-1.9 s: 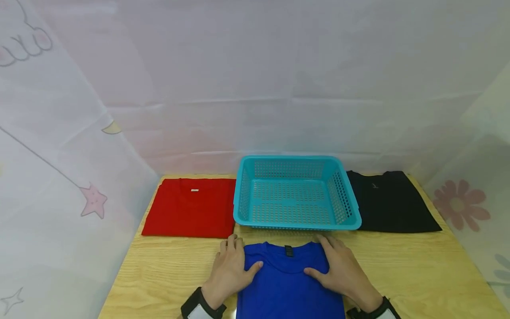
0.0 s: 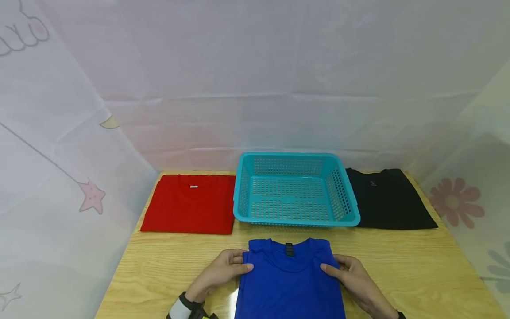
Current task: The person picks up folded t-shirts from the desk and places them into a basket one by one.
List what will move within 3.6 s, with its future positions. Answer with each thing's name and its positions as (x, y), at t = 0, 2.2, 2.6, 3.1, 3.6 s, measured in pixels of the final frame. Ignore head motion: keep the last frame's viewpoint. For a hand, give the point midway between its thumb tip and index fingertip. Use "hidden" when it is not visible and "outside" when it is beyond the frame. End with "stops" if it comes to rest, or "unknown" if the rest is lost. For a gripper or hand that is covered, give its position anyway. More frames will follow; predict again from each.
blue folded t-shirt: (290, 284) (291, 280) (292, 267) (294, 244) (293, 224)
left hand: (258, 262) (255, 255) (254, 241) (257, 218) (259, 201)

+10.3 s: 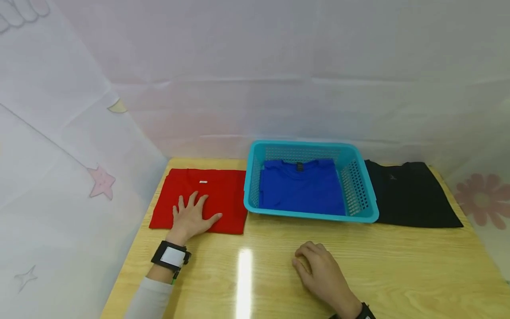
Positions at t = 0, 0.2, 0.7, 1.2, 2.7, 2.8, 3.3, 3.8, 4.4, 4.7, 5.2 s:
red folded t-shirt: (200, 203) (200, 204) (200, 217) (201, 228) (222, 265) (224, 265) (230, 267) (243, 269) (259, 273) (266, 273) (273, 273)
right hand: (298, 262) (297, 264) (289, 260) (268, 252) (242, 278) (244, 279) (253, 283) (266, 282) (282, 291) (289, 291) (295, 292)

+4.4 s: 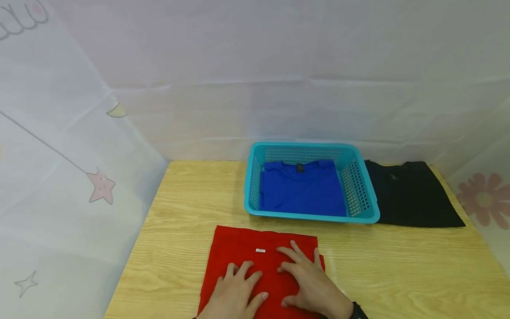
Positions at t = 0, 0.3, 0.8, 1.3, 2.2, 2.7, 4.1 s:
red folded t-shirt: (261, 276) (267, 276) (275, 275) (283, 275) (292, 276) stops
left hand: (270, 290) (271, 288) (255, 269) (253, 263) (248, 255) (247, 259) (260, 262)
right hand: (284, 294) (290, 294) (297, 295) (305, 294) (322, 259) (358, 248) (341, 268)

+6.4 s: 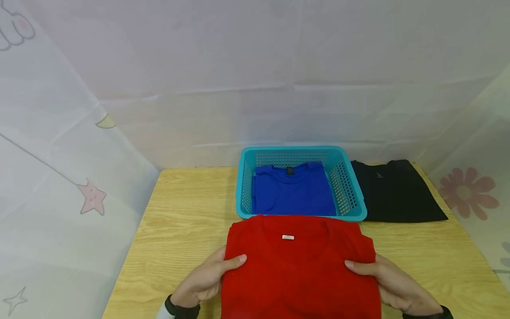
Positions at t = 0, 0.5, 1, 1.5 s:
red folded t-shirt: (300, 273) (302, 259) (301, 243) (299, 224)
left hand: (254, 254) (255, 241) (255, 220) (256, 198)

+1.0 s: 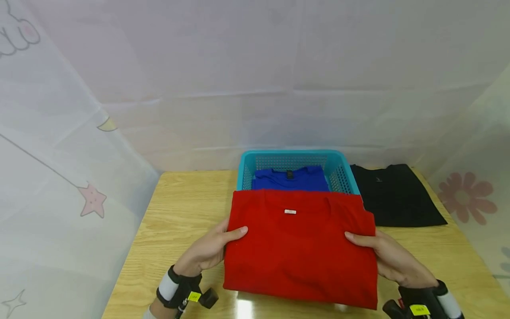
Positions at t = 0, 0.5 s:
red folded t-shirt: (300, 246) (299, 227)
left hand: (255, 223) (255, 201)
right hand: (352, 229) (348, 209)

